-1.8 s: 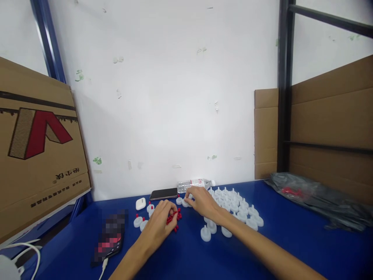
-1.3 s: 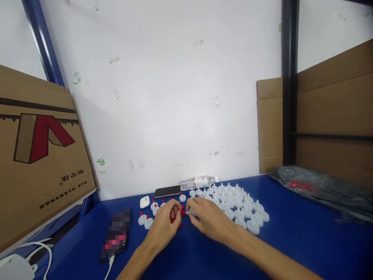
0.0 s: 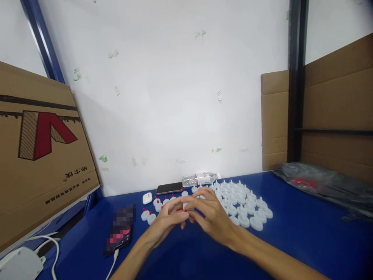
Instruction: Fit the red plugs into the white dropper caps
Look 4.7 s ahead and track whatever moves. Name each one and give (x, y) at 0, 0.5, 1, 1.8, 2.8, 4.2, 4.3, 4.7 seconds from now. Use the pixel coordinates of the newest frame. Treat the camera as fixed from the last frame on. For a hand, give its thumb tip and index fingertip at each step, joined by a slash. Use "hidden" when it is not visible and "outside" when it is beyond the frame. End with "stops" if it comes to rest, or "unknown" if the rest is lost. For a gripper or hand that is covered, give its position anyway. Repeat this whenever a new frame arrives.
white dropper cap: (186, 206) (182, 211) (186, 205) (173, 231) hidden hidden hidden hidden
white dropper cap: (212, 226) (212, 226) (212, 226) (212, 226) (209, 229) (197, 214) stops
left hand: (190, 215)/(194, 199) (190, 219)/(195, 206) (189, 207)/(189, 199) (178, 213)/(173, 220) (182, 215)/(184, 217) (183, 217)/(185, 219) (184, 216)/(186, 217) (187, 215)/(191, 215)
right hand: (190, 209)/(186, 213) (189, 212)/(185, 216) (190, 207)/(187, 207) (199, 195)/(197, 198) (193, 207)/(201, 217) (196, 219)/(197, 215) (196, 218)/(195, 214) (194, 220)/(194, 214)

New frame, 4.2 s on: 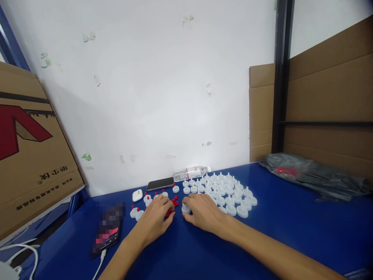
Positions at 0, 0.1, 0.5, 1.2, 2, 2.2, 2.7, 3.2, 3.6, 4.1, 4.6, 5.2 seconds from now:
white dropper cap: (186, 208) (185, 208) (184, 209) (180, 207) (151, 202) (153, 206) (148, 205) (152, 206) hidden hidden hidden hidden
white dropper cap: hidden hidden hidden hidden hidden hidden hidden hidden hidden (191, 199) (178, 201) (181, 202)
small red plug: hidden hidden (175, 209) (176, 206) hidden hidden hidden (151, 207) hidden hidden hidden hidden
left hand: (173, 212)/(174, 213) (173, 211)/(176, 211) (177, 210)/(180, 209) (175, 207)/(177, 213) (161, 196)/(158, 202) (161, 200)/(158, 206) (155, 200)/(154, 206) (158, 205)/(158, 208) (162, 213)/(159, 216) (160, 205)/(161, 208) (172, 198)/(177, 196) (178, 200)/(180, 201)
right hand: (185, 213)/(186, 209) (186, 212)/(185, 208) (183, 214)/(184, 208) (176, 216)/(177, 209) (182, 196)/(176, 184) (183, 194)/(177, 184) (184, 193)/(178, 186) (192, 194)/(189, 187) (188, 198)/(187, 200) (191, 201)/(190, 200) (179, 211)/(178, 210) (180, 212)/(179, 209)

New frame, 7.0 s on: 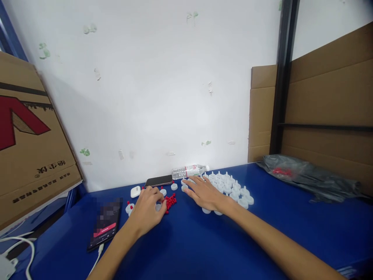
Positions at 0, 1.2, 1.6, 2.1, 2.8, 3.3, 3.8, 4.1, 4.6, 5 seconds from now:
white dropper cap: (185, 187) (185, 188) (173, 196) (173, 195) (176, 201) (178, 205) (167, 221) (155, 220) hidden hidden
white dropper cap: hidden hidden hidden hidden hidden hidden (198, 193) (198, 192) (188, 204) (187, 202)
left hand: (166, 200)/(164, 207) (169, 198)/(174, 197) (171, 192)/(173, 191) (170, 195)/(173, 182) (175, 199)/(178, 191) (176, 195)/(177, 201) (164, 214)/(162, 219) (153, 210)/(157, 211) (162, 212)/(164, 214) (163, 201)/(165, 202)
right hand: (186, 191)/(183, 182) (180, 194)/(182, 190) (175, 205)/(173, 203) (178, 202)/(171, 201) (177, 203)/(171, 204) (180, 200)/(176, 199) (197, 181)/(202, 187) (197, 187)/(200, 191) (185, 207)/(186, 198) (183, 201)/(184, 198)

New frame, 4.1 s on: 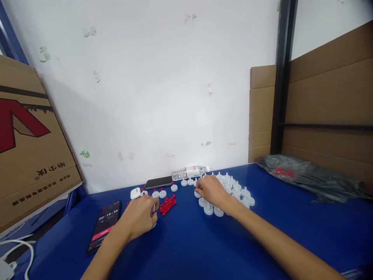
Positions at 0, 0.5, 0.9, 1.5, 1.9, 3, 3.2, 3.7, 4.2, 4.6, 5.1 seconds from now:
white dropper cap: (198, 194) (188, 205) (187, 204) (186, 201) (182, 203) (171, 205) (178, 201) (181, 192) (184, 186) stops
small red plug: hidden hidden hidden (173, 196) (177, 200) (176, 201) (175, 201) (180, 190) (184, 182) stops
left hand: (152, 212)/(156, 213) (162, 214)/(163, 216) (162, 203)/(164, 204) (169, 200)/(173, 197) (175, 202)/(181, 199) (179, 208)/(183, 204) (172, 201)/(172, 207) (165, 211)/(161, 213) (161, 213)/(158, 210) (159, 213)/(160, 213) (160, 211)/(159, 216)
right hand: (196, 188)/(200, 192) (185, 208)/(186, 200) (183, 203)/(184, 200) (185, 203)/(176, 189) (181, 207)/(171, 192) (173, 210)/(168, 210) (173, 206)/(173, 204) (181, 206)/(188, 214) (193, 191)/(195, 187) (190, 193)/(194, 187) (182, 198)/(179, 191)

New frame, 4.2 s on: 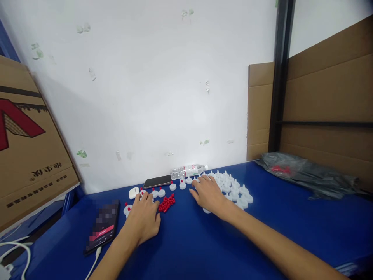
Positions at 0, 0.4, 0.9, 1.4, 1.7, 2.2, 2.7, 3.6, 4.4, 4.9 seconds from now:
white dropper cap: hidden hidden (183, 193) (173, 198) (174, 202) (175, 202) (173, 197) hidden (183, 196) (177, 189)
small red plug: hidden hidden hidden hidden (169, 201) (169, 197) (169, 194) hidden (185, 192) (177, 185)
left hand: (159, 212)/(156, 209) (158, 212)/(158, 212) (158, 210)/(157, 215) (165, 201)/(167, 203) (166, 202)/(172, 199) (168, 203)/(178, 203) (169, 195)/(168, 197) (169, 198)/(175, 195) (163, 202)/(166, 206) (161, 201)/(161, 204)
right hand: (191, 190)/(193, 186) (189, 191)/(192, 185) (181, 197)/(178, 190) (178, 207)/(171, 207) (182, 210)/(172, 210) (185, 210)/(172, 210) (178, 204)/(168, 201) (175, 208)/(167, 205) (188, 197)/(189, 198) (186, 196)/(184, 193)

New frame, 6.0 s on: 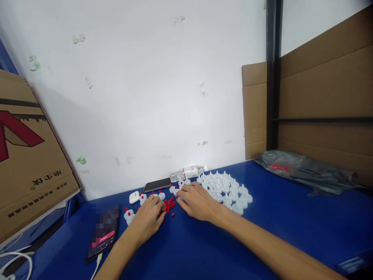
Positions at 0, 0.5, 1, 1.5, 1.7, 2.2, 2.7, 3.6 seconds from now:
white dropper cap: (179, 198) (171, 202) (172, 199) (174, 201) (175, 202) (175, 207) hidden hidden
left hand: (165, 210)/(165, 213) (166, 202)/(172, 198) (166, 201)/(174, 197) (168, 201)/(173, 198) (169, 202)/(174, 203) (170, 205)/(171, 216) (171, 203)/(171, 213) (179, 217)/(171, 222)
right hand: (178, 198)/(179, 198) (179, 208)/(172, 209) (180, 206)/(173, 208) (183, 207)/(171, 207) (185, 209)/(174, 209) (187, 213)/(175, 214) (183, 209)/(174, 210) (180, 203)/(184, 201)

